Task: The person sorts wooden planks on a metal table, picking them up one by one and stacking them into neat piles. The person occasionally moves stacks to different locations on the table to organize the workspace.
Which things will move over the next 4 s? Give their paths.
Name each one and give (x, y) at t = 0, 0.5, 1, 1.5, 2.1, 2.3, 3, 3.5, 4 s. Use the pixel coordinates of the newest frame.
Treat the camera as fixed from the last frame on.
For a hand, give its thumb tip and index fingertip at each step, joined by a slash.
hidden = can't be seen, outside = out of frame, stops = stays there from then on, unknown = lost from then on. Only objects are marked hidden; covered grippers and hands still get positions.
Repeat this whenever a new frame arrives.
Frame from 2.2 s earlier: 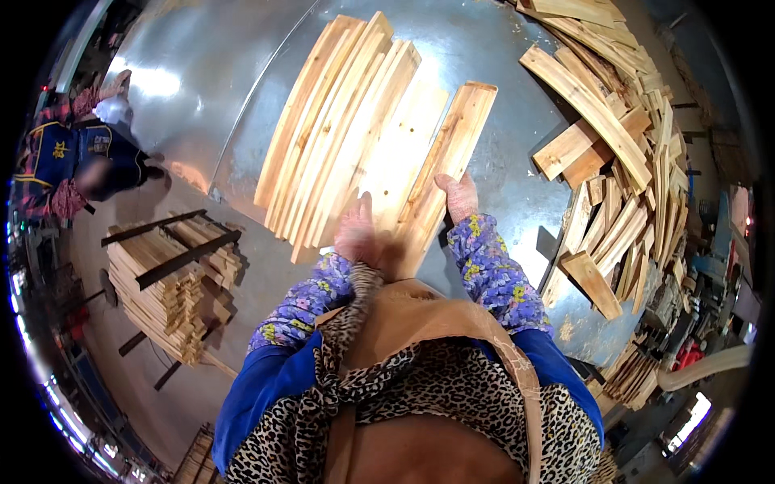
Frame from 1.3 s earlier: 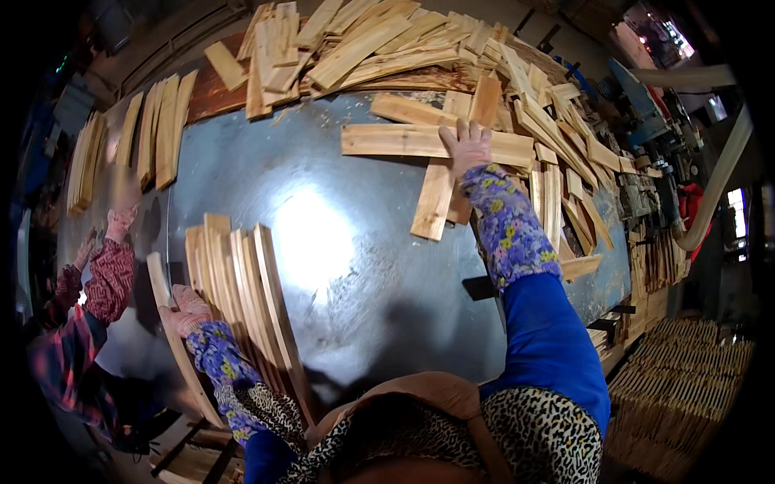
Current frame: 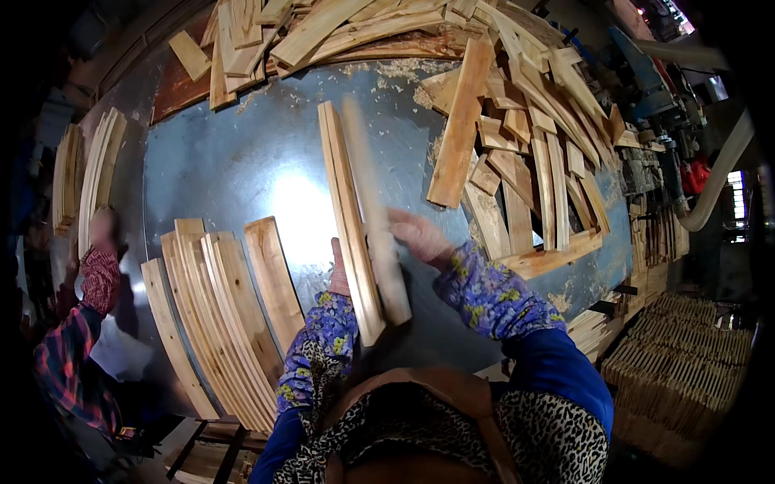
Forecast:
brown-streaked wooden plank: (274, 284) (274, 284) (274, 284) (274, 284) (268, 311) (267, 303) hidden hidden hidden
long wooden plank: (348, 224) (363, 227) (384, 257) (381, 280) (377, 285) (299, 305) hidden hidden hidden
orange-brown plank: (460, 123) (442, 174) (408, 264) hidden hidden hidden hidden hidden hidden
orange-edged plank: (551, 258) (551, 258) (541, 258) (494, 284) (390, 303) hidden hidden hidden hidden
light wooden plank: hidden hidden hidden hidden hidden (543, 165) (469, 183) (390, 292) (314, 335)
wide pale plank: (487, 218) (487, 218) (487, 218) (487, 218) (487, 218) (487, 218) (487, 218) (472, 224) (377, 300)
left hand: (322, 239)/(366, 234) (333, 240)/(382, 241) (368, 289)/(374, 281) (394, 326)/(351, 309) (326, 403)/(306, 394) (316, 383)/(285, 360) (298, 363)/(262, 348) (388, 311)/(379, 305) (332, 355)/(315, 343)
right hand: (389, 210)/(398, 180) (434, 208)/(430, 182) (541, 242)/(533, 248) (465, 292)/(477, 268) (369, 309)/(395, 264) (309, 340)/(319, 299) (450, 221)/(459, 201) (477, 288)/(495, 251) (426, 347)/(405, 319)

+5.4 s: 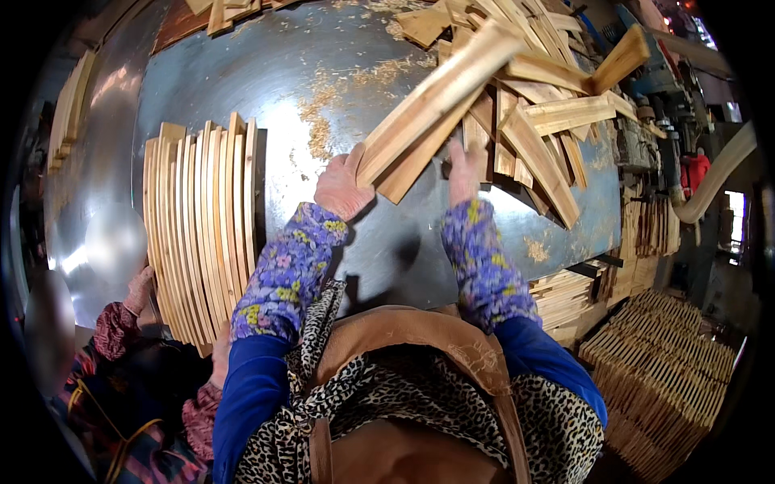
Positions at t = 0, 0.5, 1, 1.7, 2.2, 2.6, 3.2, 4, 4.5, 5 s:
grained wooden plank: (436, 103) (342, 124) (313, 185) (223, 261) (223, 261) (223, 261) (223, 261) (203, 242) (214, 226) (214, 226)
knotted yellow plank: hidden hidden (496, 132) (383, 118) (341, 167) (330, 182) (309, 202) (203, 244) hidden hidden
long pale plank: hidden hidden hidden (476, 80) (474, 75) (413, 64) hidden hidden hidden hidden
tan wooden plank: hidden hidden hidden hidden hidden hidden (504, 210) (508, 202) (470, 178) (463, 256)
yellowish wooden plank: hidden hidden hidden hidden hidden hidden hidden (552, 112) (561, 115) (435, 132)
left hand: (368, 185)/(355, 146) (336, 161)/(339, 162) (313, 249)/(298, 240) (390, 212)/(361, 181) (333, 194)/(355, 192) (328, 202)/(355, 198) (309, 223)/(304, 213) (227, 275)/(206, 270) (453, 186)/(436, 181) (441, 199)/(426, 184)
right hand: (453, 140)/(442, 138) (528, 184)/(543, 158) (510, 145)/(522, 122) (410, 121)/(416, 125) (431, 93)/(438, 88) (463, 73)/(458, 59) (335, 190)/(341, 181) (512, 218)/(510, 187) (549, 114)/(539, 115) (466, 186)/(458, 178)

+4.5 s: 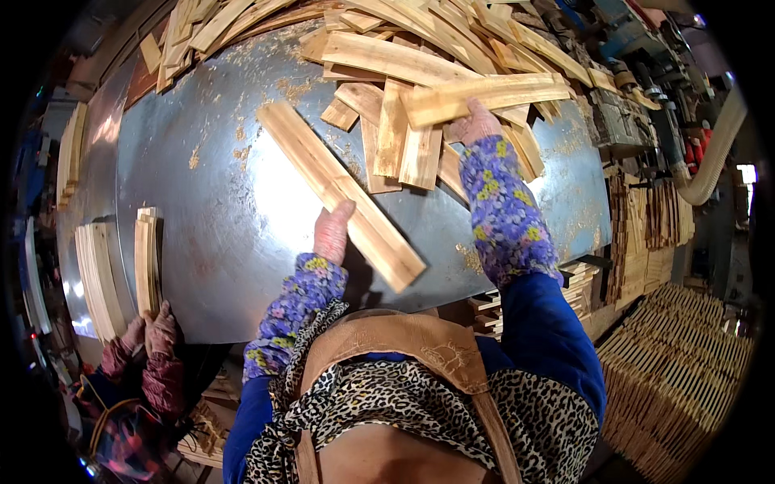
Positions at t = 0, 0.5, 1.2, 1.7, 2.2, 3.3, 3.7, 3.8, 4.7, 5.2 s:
tan wooden plank: (341, 194) (348, 276) (309, 200) (222, 232) (209, 238) (204, 268) (182, 271) (171, 286) (175, 263) (146, 252)
yellowish wooden plank: (484, 97) (323, 152) (291, 176) hidden hidden hidden hidden hidden hidden hidden
pale wooden plank: hidden (402, 125) (402, 125) (344, 157) (198, 232) hidden hidden hidden hidden hidden
golden wooden plank: hidden hidden hidden hidden (353, 111) (222, 255) (224, 258) (217, 257) (236, 195) hidden
short pale plank: hidden hidden hidden hidden hidden hidden hidden hidden (195, 215) (171, 214)
reddish wooden plank: hidden hidden hidden hidden (322, 187) (322, 187) (322, 187) (322, 187) (322, 187) (358, 149)
left hand: (351, 202)/(345, 199) (346, 217)/(338, 203) (295, 200)/(326, 189) (253, 255)/(234, 242) (251, 277)/(218, 257) (219, 278)/(230, 265) (213, 298)/(213, 279) (201, 305)/(205, 282) (201, 279)/(181, 262) (161, 269)/(136, 246)
right hand: (470, 98)/(462, 103) (362, 200)/(357, 193) (343, 192)/(363, 173) (362, 180)/(374, 177) (304, 191)/(322, 166) (241, 283)/(242, 284) (226, 281)/(242, 243) (223, 282)/(238, 242) (259, 231)/(258, 209) (385, 203)/(397, 158)

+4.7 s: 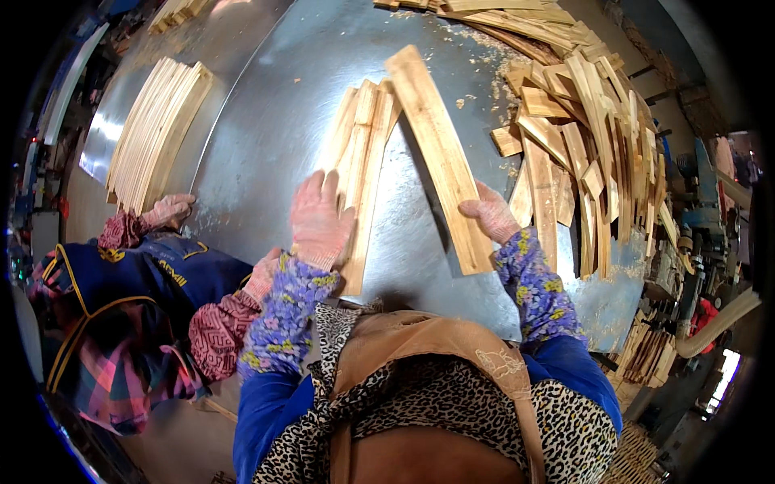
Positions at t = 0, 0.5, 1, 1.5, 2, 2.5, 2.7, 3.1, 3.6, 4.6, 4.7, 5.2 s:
tan wooden plank: (361, 175) (345, 136) (345, 136) (345, 136) (345, 136) (345, 136) (345, 136) (345, 136) (345, 136) hidden hidden hidden
short pale plank: (337, 133) (295, 112) (258, 126) (258, 126) hidden hidden hidden hidden hidden hidden hidden hidden
reddish wooden plank: (541, 200) (537, 192) (552, 204) (509, 187) (445, 155) (460, 159) (497, 155) (529, 170) (409, 185) (341, 181) stops
long yellow plank: hidden hidden hidden hidden hidden hidden (613, 178) (557, 222) (528, 207) (493, 166) (490, 166) (488, 158)
grained wooden plank: hidden hidden hidden hidden hidden hidden hidden hidden hidden (605, 152) (605, 152) (513, 186)
left hand: (346, 207)/(334, 174) (279, 160)/(269, 114) (477, 227)/(455, 199) (507, 280)/(514, 250) (398, 219)/(389, 191) (422, 232)/(406, 203) (459, 219)/(438, 185) (491, 211)/(476, 187) (392, 228)/(366, 209) (447, 229)/(444, 204) (443, 229)/(442, 206) (462, 220)/(445, 200)
right hand: (458, 208)/(452, 184) (528, 244)/(552, 217) (528, 183)/(522, 167) (593, 79)/(589, 82) (560, 242)/(563, 239) (613, 185)/(594, 186) (596, 166)/(588, 170) (505, 261)/(506, 252) (498, 286)/(513, 267) (536, 170)/(527, 176) (552, 162)/(542, 168) (478, 230)/(484, 226)

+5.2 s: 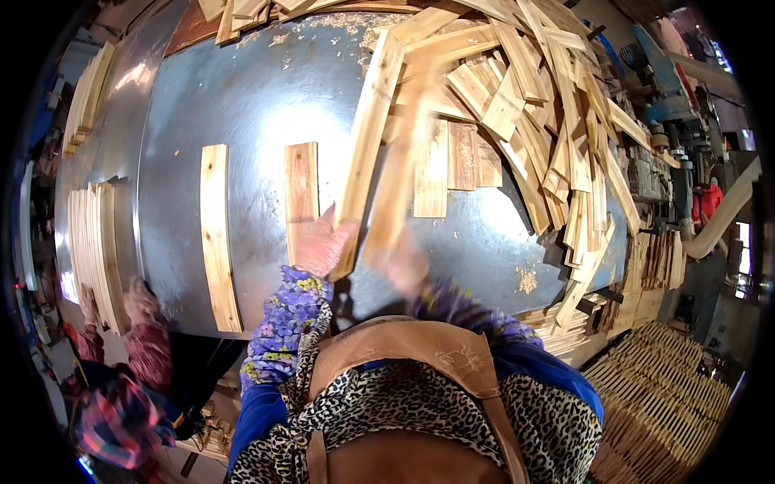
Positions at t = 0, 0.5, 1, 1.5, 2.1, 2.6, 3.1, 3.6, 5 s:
long yellow plank: (366, 145) (324, 207) (303, 219) (338, 211) (340, 214) (353, 218) (358, 204) (331, 200) (265, 174)
grained wooden plank: (402, 163) (336, 208) (310, 218) (347, 210) hidden hidden hidden hidden hidden
light wooden plank: hidden (406, 95) (422, 93) (431, 132) (353, 203) hidden hidden hidden hidden
tan wooden plank: hidden hidden hidden (398, 124) (440, 158) (371, 208) hidden hidden hidden
smooth wooden plank: hidden hidden hidden (393, 213) (393, 213) (437, 179) (350, 223) hidden hidden
pale flat plank: hidden hidden hidden hidden (416, 152) (416, 152) (416, 152) (387, 184) hidden
tan flat plank: hidden hidden hidden hidden hidden hidden (447, 116) (447, 116) (386, 140)
left hand: (355, 223)/(340, 205) (325, 239)/(324, 220) (291, 229)/(324, 232) (310, 235)/(356, 226) (312, 227)/(363, 224) (331, 238)/(363, 232) (343, 236)/(372, 226) (303, 230)/(337, 217) (286, 262)/(244, 234)
right hand: (388, 220)/(398, 212) (431, 71)/(436, 76) (437, 119)/(442, 77) (416, 45)/(411, 66) (480, 211)/(482, 194) (499, 219)/(502, 183) (388, 182)/(413, 166) (409, 174)/(421, 161) (385, 172)/(393, 164)

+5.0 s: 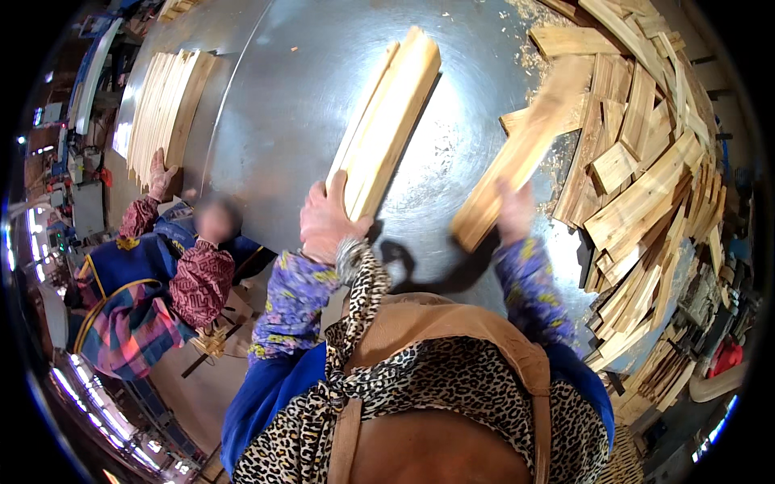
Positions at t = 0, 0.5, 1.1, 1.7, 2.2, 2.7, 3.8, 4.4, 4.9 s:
long yellow plank: (385, 123) (338, 153) (296, 146) hidden hidden hidden hidden hidden hidden
tan flat plank: (521, 151) (346, 150) hidden hidden hidden hidden hidden hidden hidden
bunch of wide planks: (642, 194) (642, 194) (635, 188) (566, 178) (486, 188) (467, 188) (448, 146) (461, 139) (462, 150)
pale knotted plank: hidden hidden hidden hidden (467, 137) (450, 200) (276, 156) stops
light wooden plank: hidden hidden hidden hidden hidden hidden (618, 90) (583, 93) (481, 154)
left hand: (370, 220)/(337, 173) (338, 250)/(300, 218) (272, 188)/(279, 177) (482, 228)/(474, 189) (458, 195)/(460, 185) (457, 225)/(448, 190) (427, 170)/(439, 172) (435, 156)/(453, 175) (443, 168)/(455, 184)
right hand: (503, 177)/(510, 171) (328, 233)/(352, 192) (619, 194)/(639, 213) (558, 215)/(558, 207) (512, 198)/(504, 193) (454, 197)/(464, 186) (463, 167)/(476, 170) (547, 153)/(565, 147) (574, 126)/(606, 134)

